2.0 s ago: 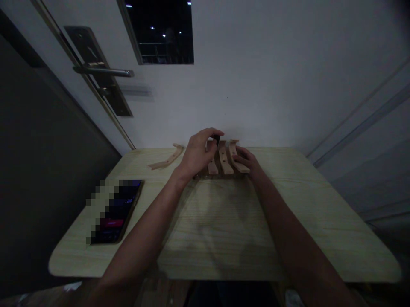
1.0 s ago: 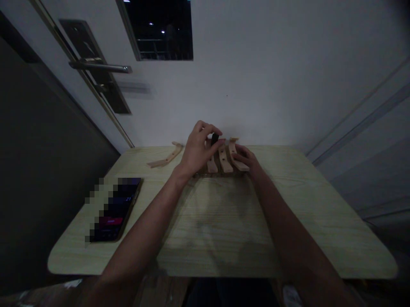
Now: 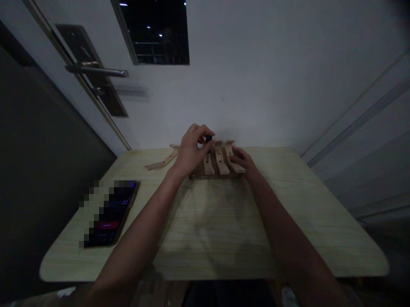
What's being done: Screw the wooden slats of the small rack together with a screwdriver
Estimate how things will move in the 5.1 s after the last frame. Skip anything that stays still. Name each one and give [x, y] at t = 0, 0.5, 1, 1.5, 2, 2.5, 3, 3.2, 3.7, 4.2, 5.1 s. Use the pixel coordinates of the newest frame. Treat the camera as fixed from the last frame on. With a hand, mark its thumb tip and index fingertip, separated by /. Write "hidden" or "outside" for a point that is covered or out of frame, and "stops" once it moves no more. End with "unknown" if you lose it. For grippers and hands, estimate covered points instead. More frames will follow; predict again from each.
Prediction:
left hand: [212, 142]/[214, 137] [214, 142]/[216, 136] [206, 141]/[215, 133] [205, 140]/[213, 135] [212, 142]/[217, 138] [213, 143]/[212, 139] [215, 142]/[219, 136] [212, 141]/[214, 138] [203, 142]/[213, 139] [209, 141]/[218, 133] [214, 140]/[216, 139]

